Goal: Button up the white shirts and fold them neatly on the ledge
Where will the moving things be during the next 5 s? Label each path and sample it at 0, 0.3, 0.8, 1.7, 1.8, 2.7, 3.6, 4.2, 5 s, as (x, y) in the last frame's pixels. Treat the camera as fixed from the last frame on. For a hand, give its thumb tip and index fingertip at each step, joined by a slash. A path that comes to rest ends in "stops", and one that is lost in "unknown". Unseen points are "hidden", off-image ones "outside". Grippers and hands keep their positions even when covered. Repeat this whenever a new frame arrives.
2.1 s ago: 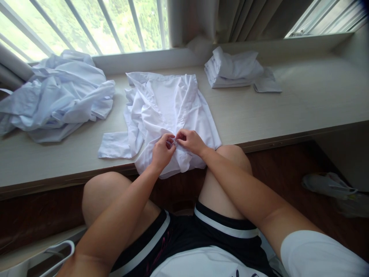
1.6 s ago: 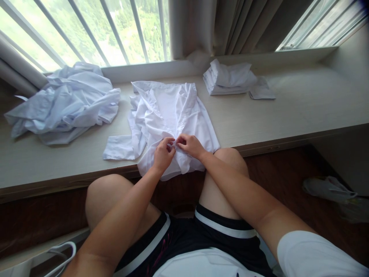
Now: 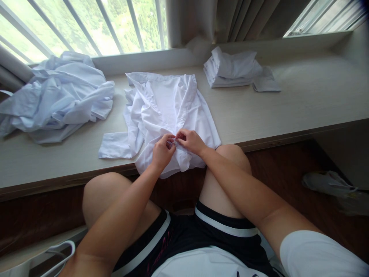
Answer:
white button-up shirt: (171, 123) (172, 122) (171, 125) (171, 121) (172, 121) (169, 125) (171, 124) (168, 131) (173, 133)
left hand: (173, 145)/(175, 138) (174, 145)/(176, 138) (173, 142)/(172, 136) (173, 139)/(172, 134) (174, 138)/(172, 133) (174, 141)/(171, 137) (155, 143)/(146, 144) (131, 142)/(126, 144) (106, 176)/(100, 178)
right hand: (178, 140)/(176, 140) (178, 140)/(177, 140) (176, 141)/(176, 140) (175, 142)/(177, 142) (176, 142)/(177, 142) (174, 144)/(174, 143) (188, 133)/(192, 130) (208, 134)/(215, 129) (223, 137)/(225, 137)

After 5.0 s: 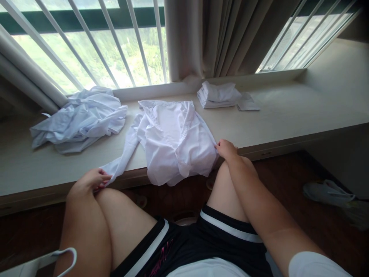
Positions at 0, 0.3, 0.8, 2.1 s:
white button-up shirt: (174, 142) (174, 140) (174, 136) (168, 128)
left hand: (118, 178)/(113, 179) (129, 170)/(123, 177) (157, 137)/(156, 143) (167, 126)/(164, 128)
right hand: (216, 145)/(218, 146) (221, 142)/(222, 143) (188, 140)/(192, 147) (172, 125)/(175, 126)

